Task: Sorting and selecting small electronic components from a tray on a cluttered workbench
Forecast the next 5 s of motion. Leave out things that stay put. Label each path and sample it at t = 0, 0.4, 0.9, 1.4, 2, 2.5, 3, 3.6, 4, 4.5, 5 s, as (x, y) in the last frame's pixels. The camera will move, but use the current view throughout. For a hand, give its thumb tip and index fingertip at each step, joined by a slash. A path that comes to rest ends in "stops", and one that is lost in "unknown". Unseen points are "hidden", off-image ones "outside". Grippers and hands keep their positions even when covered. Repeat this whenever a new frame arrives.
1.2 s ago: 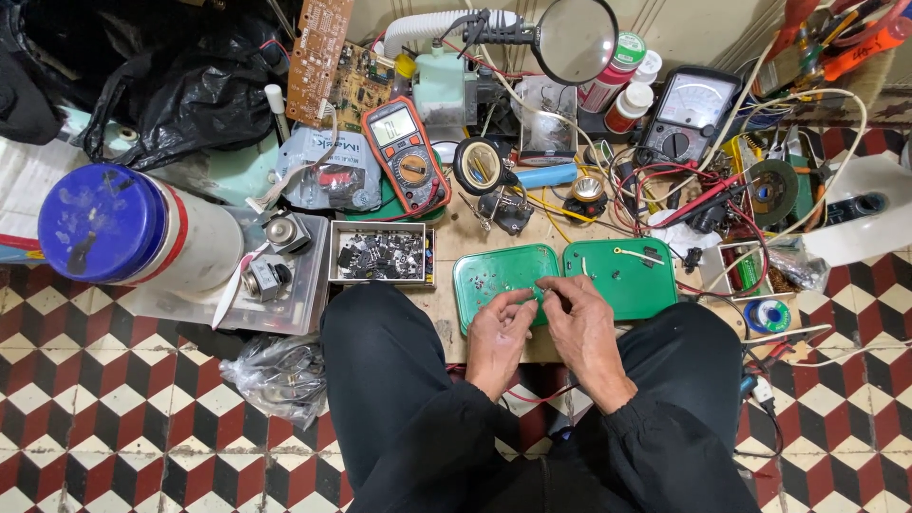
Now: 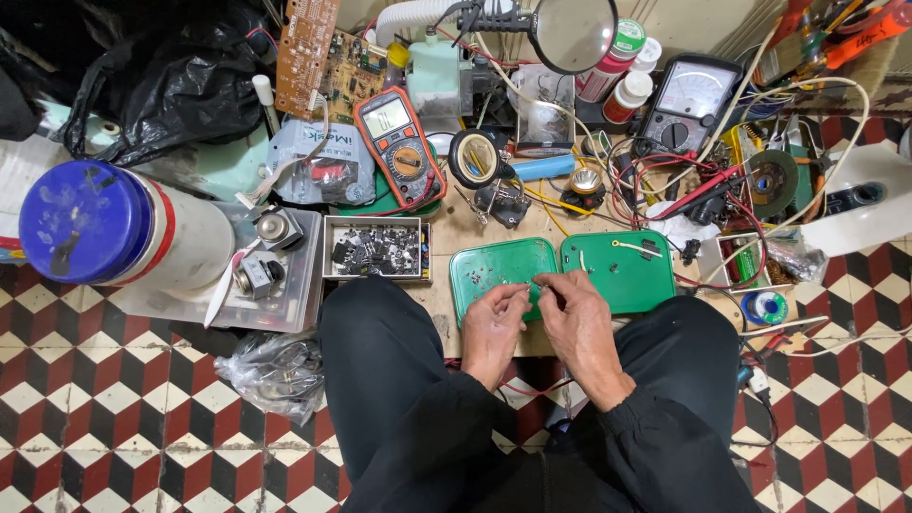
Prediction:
red multimeter test probe: hidden hidden hidden hidden hidden (543, 296) (540, 317) (544, 320) (544, 318) (541, 308) hidden
left hand: (524, 298)/(530, 289) (521, 299)/(529, 291) (519, 297)/(524, 298) (522, 302)/(527, 302) (510, 301)/(518, 298) (508, 297)/(512, 291) (510, 300)/(516, 295) (514, 302)/(520, 299) (517, 299)/(523, 299) (497, 301)/(506, 293) (484, 321)/(489, 313)

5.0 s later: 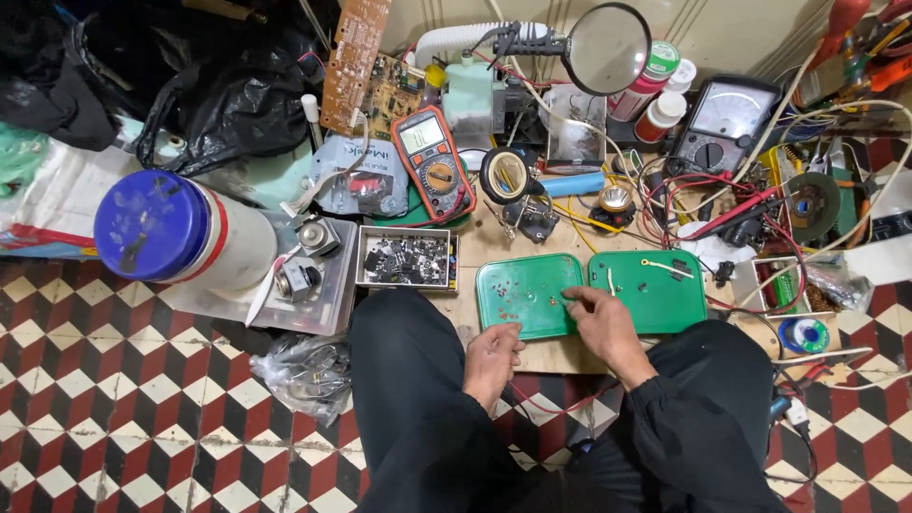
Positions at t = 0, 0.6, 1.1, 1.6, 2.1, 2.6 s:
left hand: (512, 334)/(517, 328) (523, 335)/(526, 330) (530, 321)/(532, 313) (532, 323)/(533, 316) (536, 316)/(538, 311) (537, 314)/(539, 310)

